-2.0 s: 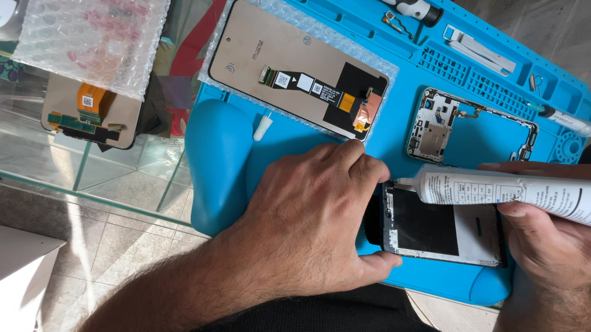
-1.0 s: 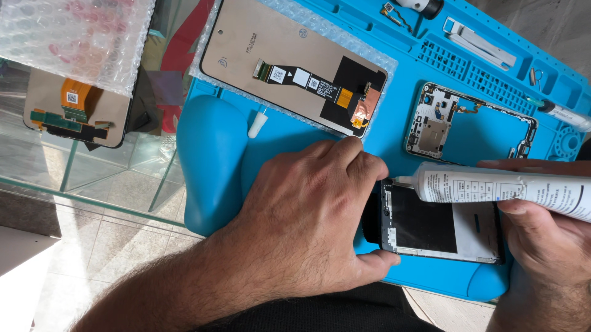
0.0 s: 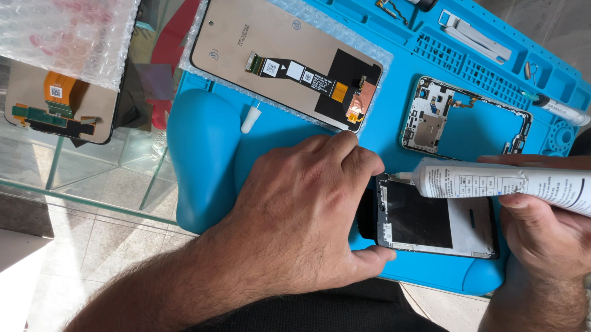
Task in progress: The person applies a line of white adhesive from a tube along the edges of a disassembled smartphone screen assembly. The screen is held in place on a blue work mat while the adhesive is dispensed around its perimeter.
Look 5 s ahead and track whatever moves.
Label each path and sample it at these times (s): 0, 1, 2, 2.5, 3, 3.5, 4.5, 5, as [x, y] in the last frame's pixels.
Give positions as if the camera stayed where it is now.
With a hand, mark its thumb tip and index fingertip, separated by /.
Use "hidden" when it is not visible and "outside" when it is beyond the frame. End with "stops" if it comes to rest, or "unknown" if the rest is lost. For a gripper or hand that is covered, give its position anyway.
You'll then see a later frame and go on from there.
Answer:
white adhesive tube: [506, 184] [518, 188] [526, 192] [530, 193] [534, 195] [539, 197] [546, 200] [548, 201]
right hand: [509, 185]/[507, 166] [515, 190]/[524, 180] [526, 195]/[539, 192] [533, 196]/[545, 193] [540, 197]/[552, 192] [543, 198]/[557, 192] [551, 203]/[553, 195] [552, 203]/[553, 196]

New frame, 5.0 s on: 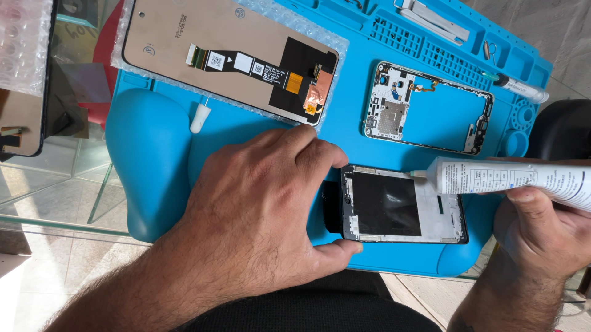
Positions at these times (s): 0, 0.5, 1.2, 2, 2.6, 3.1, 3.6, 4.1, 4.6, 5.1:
white adhesive tube: [515, 180] [518, 180] [524, 182] [533, 186] [537, 187] [539, 188] [543, 189] [547, 192] [554, 194] [566, 200]
right hand: [519, 182]/[520, 174] [521, 182]/[518, 174] [528, 184]/[522, 177] [532, 186]/[538, 183] [532, 187]/[543, 181] [537, 188]/[543, 185] [543, 190]/[542, 190] [547, 193]/[548, 188] [554, 197]/[559, 189] [572, 208]/[583, 194]

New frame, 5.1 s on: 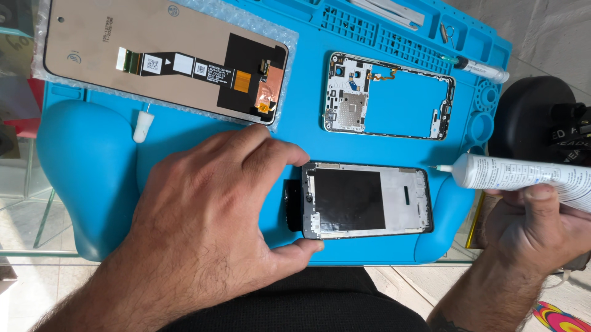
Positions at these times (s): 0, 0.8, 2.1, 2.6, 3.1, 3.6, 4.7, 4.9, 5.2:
white adhesive tube: [533, 178] [562, 212] [524, 209] [515, 200] [495, 183] [479, 183] stops
silver phone frame with black pad: [368, 199] [372, 200] [351, 210] [338, 220] [336, 215] stops
left hand: [321, 251]/[298, 162] [329, 255]/[351, 151] [319, 276]/[300, 185] [316, 288]/[287, 211] [324, 275]/[290, 214] [311, 239]/[293, 213] stops
right hand: [539, 185]/[549, 171] [544, 217]/[572, 194] [544, 220]/[536, 192] [532, 212]/[536, 183] [509, 191]/[508, 167] [495, 191]/[499, 167] [491, 184]/[490, 167] [497, 187]/[506, 166] [492, 187]/[501, 165]

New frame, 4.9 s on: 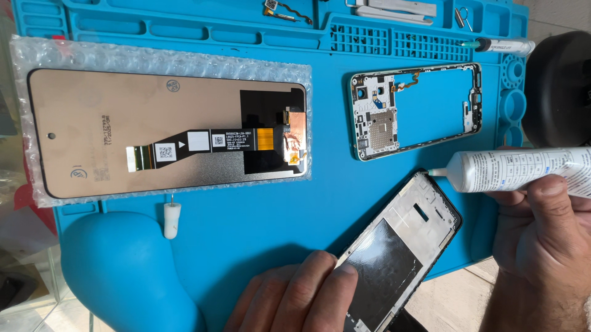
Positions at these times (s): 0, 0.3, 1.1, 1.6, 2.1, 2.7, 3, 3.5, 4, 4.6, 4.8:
white adhesive tube: [528, 170] [526, 171] [529, 169] [535, 180] [537, 200] [535, 201] [535, 203] [535, 212] stops
left hand: [370, 292]/[346, 269] [371, 290]/[346, 269] [370, 293]/[345, 268] [369, 294]/[345, 268] [369, 291]/[348, 266] [368, 289]/[349, 266] outside/[349, 267] [397, 326]/[349, 266] [400, 325]/[349, 268] [391, 320]/[348, 267] [397, 326]/[346, 267]
right hand: [551, 177]/[551, 148] [548, 180]/[546, 148] [547, 177]/[543, 154] [555, 182]/[526, 198] [549, 214]/[548, 189] [546, 214]/[543, 193] [547, 216]/[546, 199] [544, 229]/[553, 215] [549, 227]/[550, 209] stops

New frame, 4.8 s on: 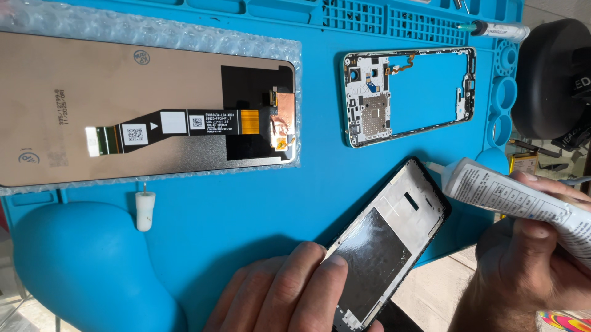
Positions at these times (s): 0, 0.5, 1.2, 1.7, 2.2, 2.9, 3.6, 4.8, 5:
white adhesive tube: [522, 201] [521, 201] [521, 202] [521, 203] [521, 206] [522, 210] [525, 216] [528, 228] [528, 230]
right hand: [537, 219]/[535, 196] [533, 220]/[534, 197] [534, 221]/[535, 198] [538, 224]/[538, 203] [538, 225]/[535, 203] [540, 233]/[535, 208] [544, 239]/[534, 213] [549, 248]/[539, 216] [548, 251]/[536, 219]

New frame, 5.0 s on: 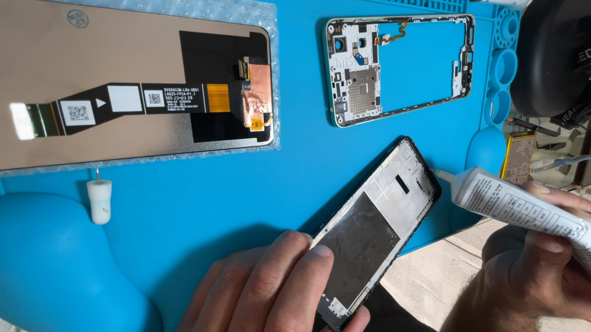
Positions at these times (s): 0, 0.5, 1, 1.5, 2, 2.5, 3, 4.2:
white adhesive tube: [528, 211] [526, 215] [527, 221] [530, 227] [530, 231] [530, 235] [526, 236] [525, 240]
silver phone frame with black pad: [369, 233] [368, 232] [370, 232] [370, 233] [372, 233] [379, 231] stops
left hand: [373, 314]/[324, 253] [364, 310]/[329, 259] [365, 311]/[325, 260] [365, 309]/[325, 260] [363, 314]/[329, 265] [352, 314]/[334, 277] stops
right hand: [549, 232]/[537, 199] [538, 236]/[540, 210] [543, 237]/[535, 217] [544, 243]/[541, 224] [545, 245]/[542, 228] [545, 248]/[541, 234] [545, 253]/[539, 237] [541, 255]/[539, 237]

